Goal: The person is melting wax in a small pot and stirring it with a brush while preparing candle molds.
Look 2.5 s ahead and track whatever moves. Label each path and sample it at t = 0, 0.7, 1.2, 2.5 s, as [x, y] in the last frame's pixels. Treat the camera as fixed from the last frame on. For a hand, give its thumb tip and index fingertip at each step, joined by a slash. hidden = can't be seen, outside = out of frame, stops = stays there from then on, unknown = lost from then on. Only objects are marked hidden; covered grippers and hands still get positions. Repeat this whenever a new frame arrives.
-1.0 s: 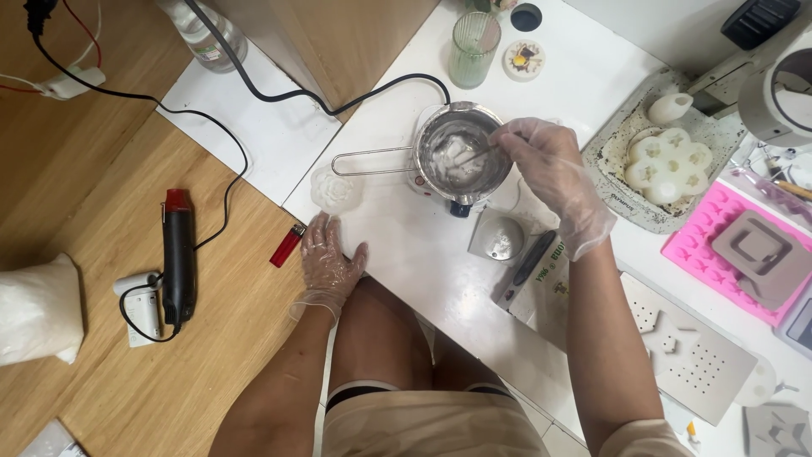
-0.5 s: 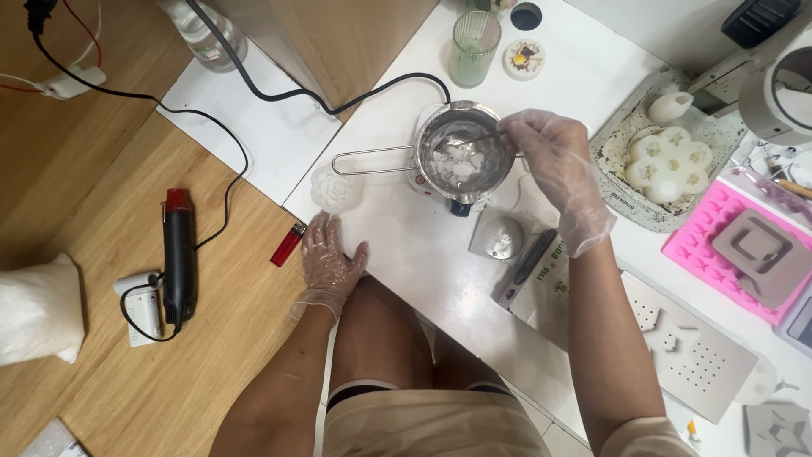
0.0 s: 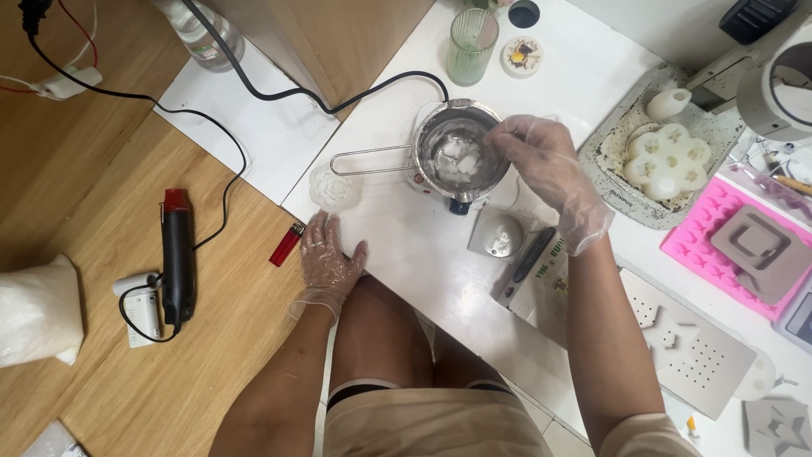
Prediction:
thin stirring brush: [480, 143] [471, 149] [491, 126] [479, 145]
right hand: [494, 138]/[485, 140] [494, 136]/[487, 141] [514, 120]/[504, 124] [504, 139]/[495, 139]

